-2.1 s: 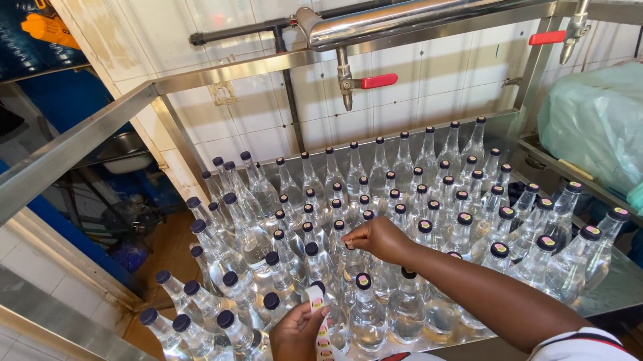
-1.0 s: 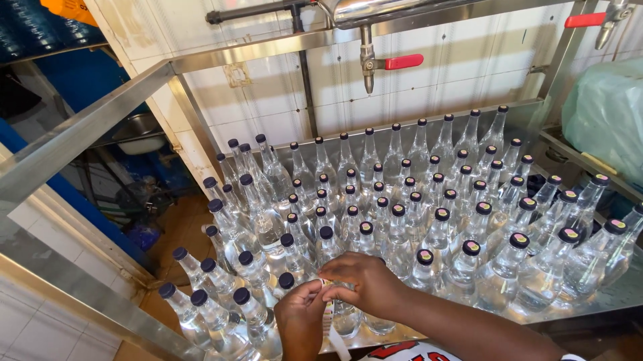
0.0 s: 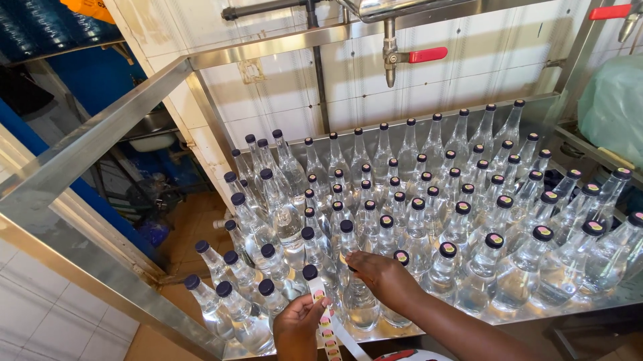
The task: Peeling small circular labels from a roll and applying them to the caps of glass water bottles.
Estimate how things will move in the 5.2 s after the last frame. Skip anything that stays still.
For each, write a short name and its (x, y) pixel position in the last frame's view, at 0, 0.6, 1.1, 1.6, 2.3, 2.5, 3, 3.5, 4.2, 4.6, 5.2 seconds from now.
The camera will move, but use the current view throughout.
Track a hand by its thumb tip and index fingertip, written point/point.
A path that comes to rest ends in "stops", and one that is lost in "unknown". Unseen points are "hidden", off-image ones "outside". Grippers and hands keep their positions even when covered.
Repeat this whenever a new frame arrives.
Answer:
white strip of round labels: (327, 329) (328, 328) (333, 304) (316, 324) (310, 328) (309, 330) (314, 316) (290, 334) (305, 332) (328, 345) (297, 335)
left hand: (327, 299)/(327, 299) (334, 301)/(333, 302) (333, 313)/(336, 307) (321, 310)/(319, 305) (310, 301)/(309, 298) (304, 297)/(311, 296) (317, 321)/(316, 308) (284, 311)/(291, 308) (300, 305)/(308, 307) (320, 308)/(321, 308) (288, 306)/(298, 302)
right hand: (355, 277)/(346, 260) (332, 309)/(328, 287) (341, 290)/(330, 296) (367, 232)/(346, 216) (379, 238)/(344, 224) (333, 284)/(319, 251) (314, 303)/(305, 307) (316, 283)/(307, 261) (317, 274)/(312, 257) (319, 305)/(311, 303) (315, 235)/(304, 224)

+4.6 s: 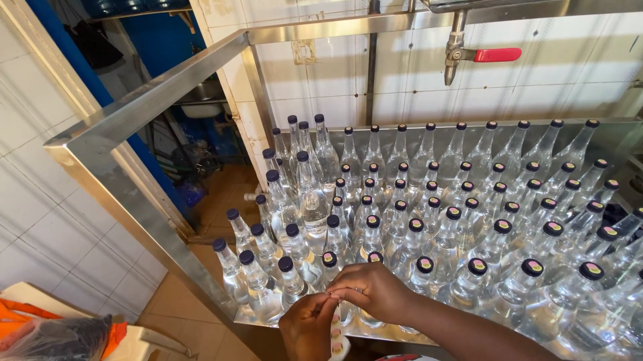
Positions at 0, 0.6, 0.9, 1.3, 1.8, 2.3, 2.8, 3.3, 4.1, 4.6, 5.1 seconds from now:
white strip of round labels: (336, 335) (307, 318) (302, 314) (289, 302) (289, 294) (274, 300) (277, 300) (277, 294) (277, 298) (259, 290) (262, 291)
left hand: (334, 297)/(334, 298) (303, 288)/(313, 287) (302, 298)/(305, 280) (284, 281)/(298, 284) (290, 276)/(294, 277) (286, 275)/(287, 275) (280, 282)/(286, 284) (277, 275)/(288, 279) (286, 290)/(289, 281) (258, 281)/(264, 283) (262, 283)/(270, 279)
right hand: (333, 294)/(326, 291) (340, 226)/(331, 213) (356, 227)/(330, 214) (355, 231)/(333, 218) (335, 224)/(338, 205) (267, 270)/(264, 271) (298, 237)/(297, 220) (325, 254)/(300, 226) (279, 273)/(274, 277) (290, 275)/(291, 256) (281, 277)/(285, 253)

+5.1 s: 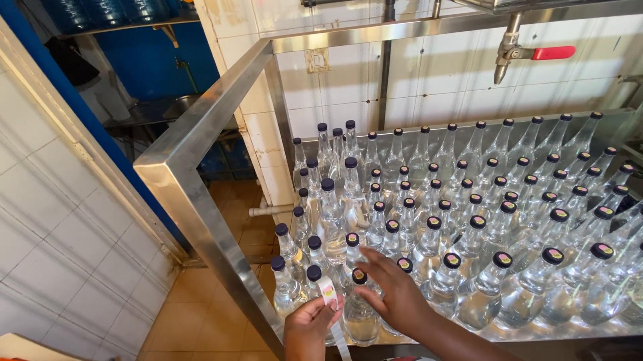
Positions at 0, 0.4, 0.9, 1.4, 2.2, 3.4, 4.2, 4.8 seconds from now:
white strip of round labels: (333, 309) (334, 314) (309, 314) (295, 311) (309, 305) (274, 304) (272, 304) (295, 322)
left hand: (333, 301)/(338, 295) (331, 312)/(335, 301) (307, 309)/(307, 305) (297, 313)/(296, 307) (311, 307)/(311, 301) (278, 308)/(279, 307) (284, 306)/(280, 304) (302, 326)/(298, 296)
right hand: (356, 292)/(355, 265) (335, 308)/(329, 302) (320, 269)/(314, 266) (325, 284)/(311, 270) (310, 303)/(303, 302) (314, 274)/(282, 259) (270, 301)/(270, 299) (324, 239)/(320, 244)

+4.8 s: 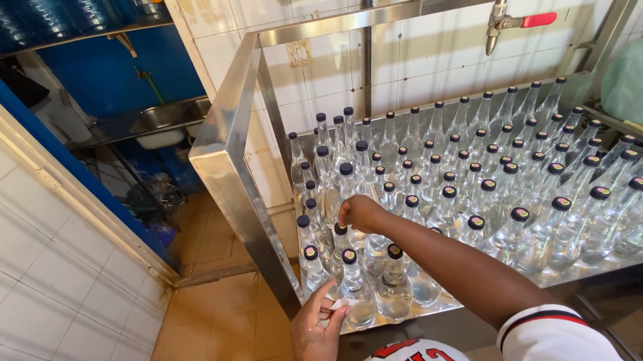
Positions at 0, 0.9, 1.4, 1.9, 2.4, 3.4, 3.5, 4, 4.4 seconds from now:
white strip of round labels: (339, 305) (327, 292) (312, 352) outside outside outside outside outside outside
left hand: (347, 306)/(335, 279) (291, 298)/(296, 295) outside outside outside outside outside outside outside
right hand: (344, 223)/(342, 228) (322, 249)/(313, 271) (326, 356)/(313, 360) outside outside outside outside outside outside

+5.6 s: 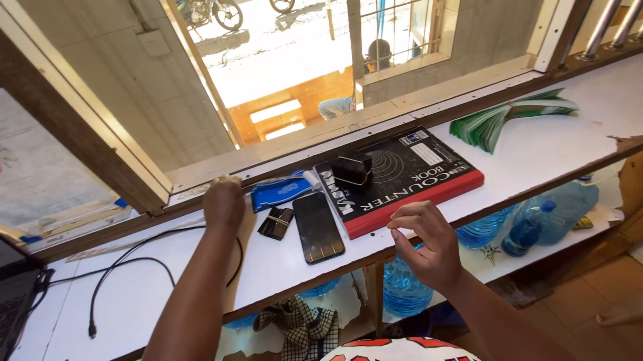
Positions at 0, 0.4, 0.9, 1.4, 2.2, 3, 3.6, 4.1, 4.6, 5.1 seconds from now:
long white strip of round labels: (196, 193) (246, 186) (456, 143) outside outside hidden hidden hidden hidden hidden
left hand: (235, 187)/(239, 194) (230, 181)/(230, 189) (429, 127)/(439, 135) outside outside unknown
right hand: (394, 230)/(387, 228) (415, 240)/(414, 236) (493, 272)/(468, 253) outside outside unknown

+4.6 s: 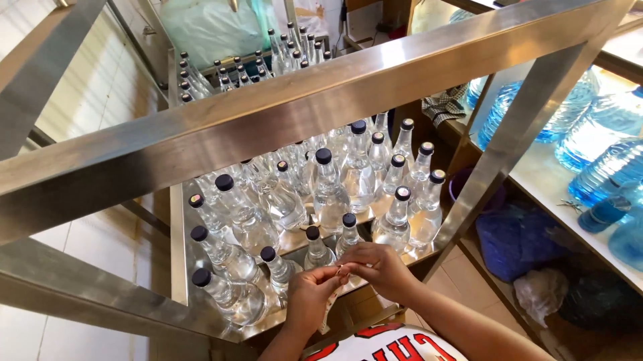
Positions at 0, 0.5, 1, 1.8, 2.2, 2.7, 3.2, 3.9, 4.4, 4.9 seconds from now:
long white strip of round labels: (333, 296) (327, 270) (318, 270) (319, 270) (324, 270) (323, 286) (301, 284) (294, 282) (292, 294) (279, 308)
left hand: (347, 278)/(348, 268) (333, 268)/(332, 265) (323, 263)/(323, 262) (326, 259)/(324, 258) (330, 254)/(331, 262) (321, 271)/(324, 261) (301, 276)/(302, 273) (290, 271)/(295, 275) (292, 286)/(290, 278) (273, 291)/(268, 280)
right hand: (342, 271)/(338, 272) (349, 231)/(351, 210) (347, 232)/(342, 217) (357, 230)/(346, 216) (336, 254)/(327, 243) (318, 257)/(316, 263) (309, 242)/(303, 224) (303, 255)/(294, 231) (284, 276)/(288, 290) (277, 259)/(270, 254)

